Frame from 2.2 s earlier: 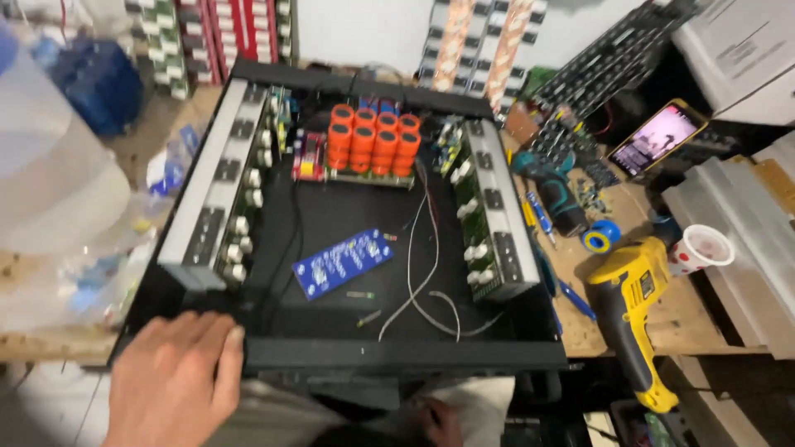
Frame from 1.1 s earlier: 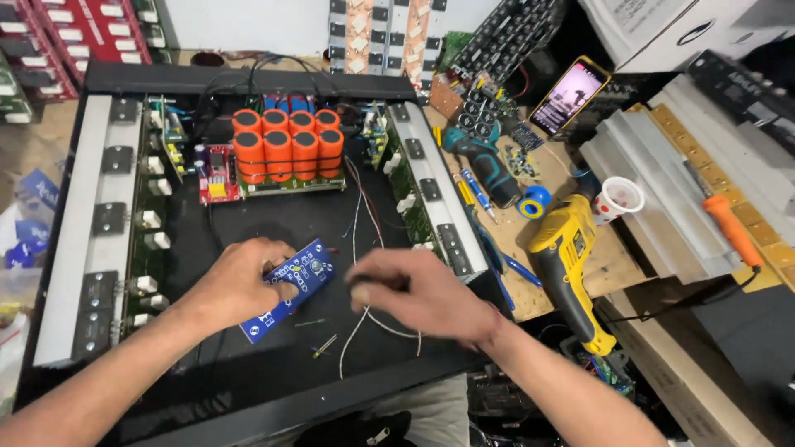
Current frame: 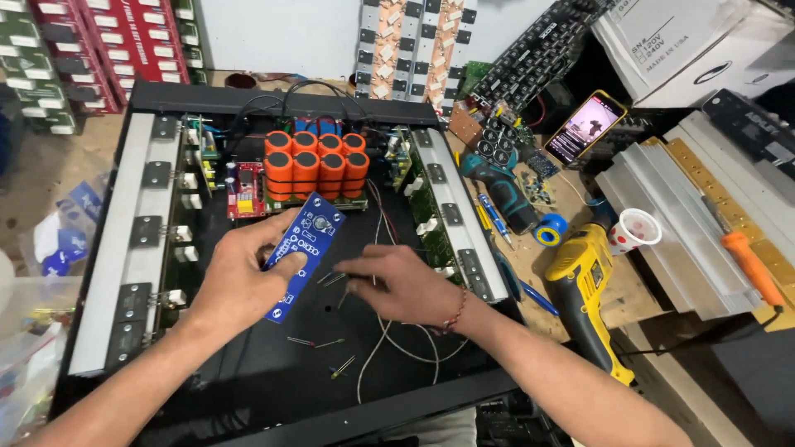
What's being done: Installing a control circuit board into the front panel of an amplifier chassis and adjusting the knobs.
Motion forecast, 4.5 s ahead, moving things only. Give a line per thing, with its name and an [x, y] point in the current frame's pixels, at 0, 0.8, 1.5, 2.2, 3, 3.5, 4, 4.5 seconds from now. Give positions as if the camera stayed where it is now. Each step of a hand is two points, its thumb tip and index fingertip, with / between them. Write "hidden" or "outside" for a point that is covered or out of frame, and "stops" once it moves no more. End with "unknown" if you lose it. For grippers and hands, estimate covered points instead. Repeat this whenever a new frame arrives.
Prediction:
blue control circuit board: [299, 257] [331, 274] [337, 270] [326, 303] [320, 311] stops
black round knob: hidden [380, 232] [380, 248] [380, 265] [368, 275] [363, 281] stops
left hand: [306, 255]/[307, 209] [336, 276]/[347, 226] [341, 283]/[359, 232] [339, 298]/[367, 257] [336, 304]/[366, 264] stops
right hand: [351, 284]/[335, 269] [388, 242]/[373, 223] [363, 253]/[370, 266] [384, 263]/[376, 257] [376, 268]/[362, 263] [374, 271]/[356, 270] [367, 279]/[352, 277] [356, 304]/[348, 270]

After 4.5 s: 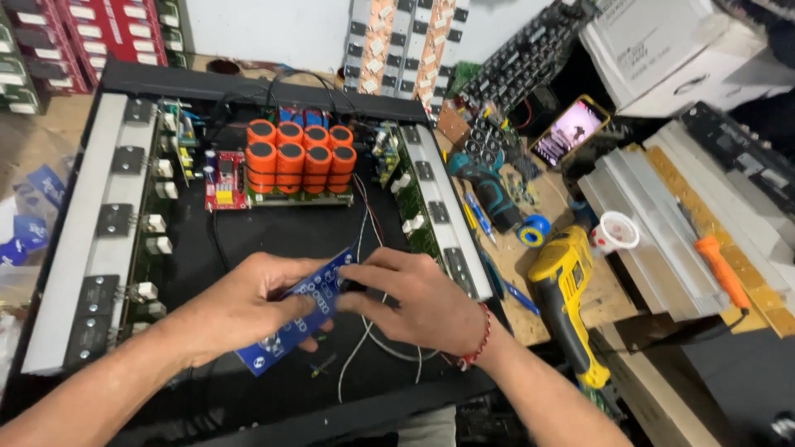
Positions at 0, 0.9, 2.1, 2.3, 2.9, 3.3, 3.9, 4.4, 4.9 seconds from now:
blue control circuit board: [298, 312] [370, 382] hidden hidden hidden hidden hidden hidden hidden
black round knob: [349, 284] [536, 446] outside outside outside outside outside outside outside
left hand: [321, 304]/[355, 267] [360, 390]/[386, 372] [367, 422]/[370, 432] [361, 433]/[357, 445] [355, 435]/outside [353, 427]/outside [329, 422]/[317, 439] [319, 425]/[323, 439] [322, 423]/[321, 440]
right hand: [343, 305]/[336, 269] outside/[544, 427] outside/[422, 446] outside/[423, 443] outside/[423, 446] outside/[415, 446] outside stops

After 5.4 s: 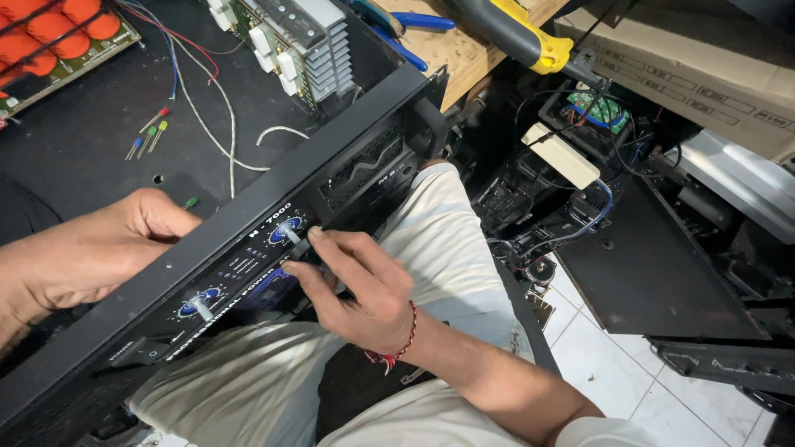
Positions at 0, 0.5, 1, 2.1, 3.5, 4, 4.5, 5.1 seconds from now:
black round knob: [301, 248] [301, 248] [300, 244] [287, 226] hidden hidden hidden [286, 228]
left hand: [214, 274]/[223, 293] [217, 278]/[199, 301] [229, 264]/[177, 279] [233, 242]/[263, 245] [215, 235]/[247, 203] [197, 226]/[240, 199] [225, 229]/[261, 206] [231, 240]/[277, 223]
right hand: [289, 265]/[312, 238] [290, 259]/[313, 235] [287, 255]/[314, 230] [269, 242]/[298, 218] [287, 265]/[314, 239] unknown

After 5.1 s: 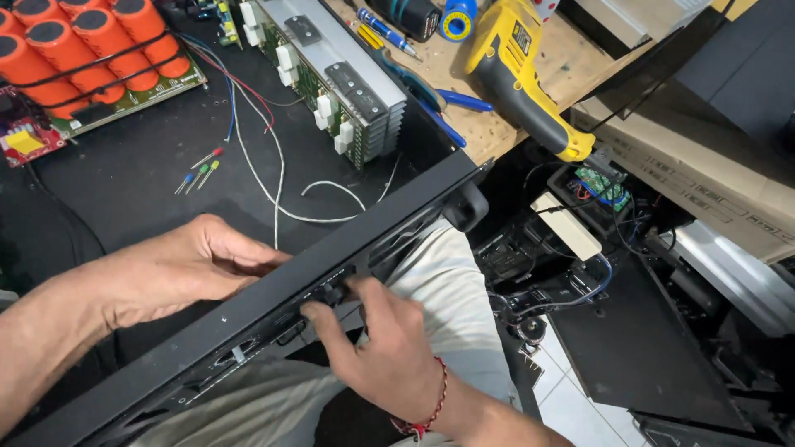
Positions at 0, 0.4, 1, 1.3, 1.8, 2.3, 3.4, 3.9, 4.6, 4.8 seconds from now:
blue control circuit board: hidden hidden [205, 298] [212, 295] [178, 324] [219, 300] [142, 193] [126, 169] [140, 199] [141, 196]
black round knob: [330, 294] [333, 297] [331, 296] [331, 292] [329, 292] [403, 313] hidden hidden [190, 123] [191, 122]
left hand: [276, 300]/[315, 282] [277, 302]/[318, 289] [283, 256]/[316, 280] [309, 238]/[294, 255] [292, 245]/[294, 273] [295, 240]/[311, 259] [122, 110]/[200, 188] [95, 87]/[198, 140] [124, 107]/[209, 188] [120, 103]/[205, 194]
right hand: [312, 309]/[344, 288] [314, 305]/[342, 292] [311, 305]/[345, 299] [309, 304]/[351, 315] [313, 303]/[353, 315] [386, 324]/[404, 291] [181, 119]/[210, 162] [182, 76]/[169, 78] [154, 169]/[176, 95] [157, 168]/[192, 98]

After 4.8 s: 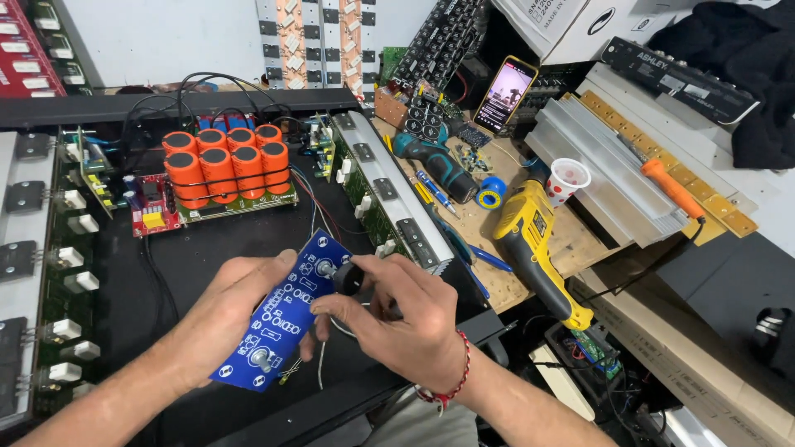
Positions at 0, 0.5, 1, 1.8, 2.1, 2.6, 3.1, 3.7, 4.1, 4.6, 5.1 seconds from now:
blue control circuit board: [284, 312] [290, 310] [239, 286] [259, 248] [260, 232] [270, 244] [275, 242] [260, 278] [264, 281] [263, 283] [260, 288]
black round knob: [348, 278] [343, 278] [327, 261] [298, 230] [309, 234] [312, 236] [299, 234] [298, 238] [304, 233] [299, 235] [305, 259]
left hand: [298, 250]/[322, 317] [299, 252]/[325, 316] [305, 237]/[326, 269] [250, 227]/[283, 201] [253, 239]/[275, 196] [272, 253]/[279, 196] [277, 253]/[289, 204] [258, 216]/[314, 252] [268, 225]/[307, 277] [268, 226]/[306, 282] [297, 262]/[322, 263]
right hand: [316, 302]/[355, 265] [309, 305]/[352, 269] [316, 302]/[331, 285] [279, 256]/[296, 210] [291, 260]/[303, 213] [297, 261]/[314, 211] [288, 253]/[297, 212] [334, 239]/[323, 191] [301, 254]/[306, 213] [309, 256]/[298, 209] [317, 254]/[303, 203]

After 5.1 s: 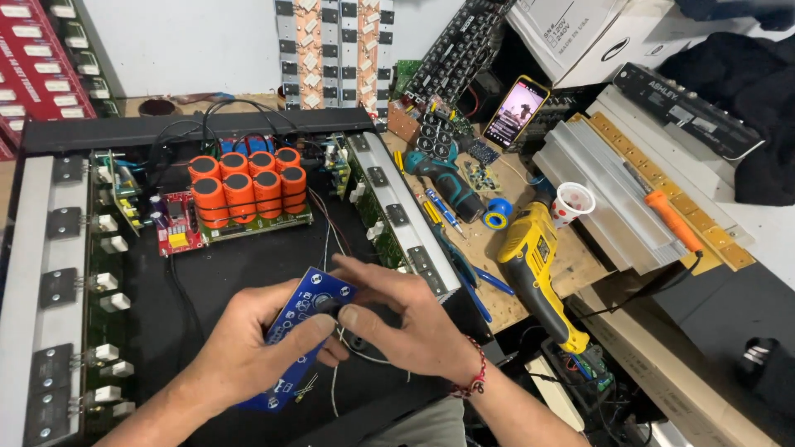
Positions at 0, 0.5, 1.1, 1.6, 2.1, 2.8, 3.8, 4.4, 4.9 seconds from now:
blue control circuit board: [296, 339] [308, 344] [310, 342] [313, 338] [269, 317] [272, 301] [274, 315] stops
black round knob: [335, 313] [340, 330] [342, 329] [339, 327] [298, 274] [299, 252] [307, 263] stops
black round knob: hidden hidden hidden hidden hidden [340, 339] [290, 356] [295, 359] [301, 361]
left hand: [329, 318]/[348, 310] [341, 342]/[349, 327] [339, 337]/[345, 337] [339, 335]/[346, 335] [297, 277]/[316, 286] [278, 275]/[309, 261] [281, 283]/[308, 271] [285, 285]/[303, 247] [284, 275]/[325, 285]
right hand: [347, 311]/[333, 257] [351, 330]/[332, 294] [353, 327]/[334, 291] [349, 327]/[337, 290] [363, 333]/[357, 316] [354, 338]/[324, 319] [300, 361]/[287, 342] [283, 366]/[280, 356] [303, 380]/[295, 338]

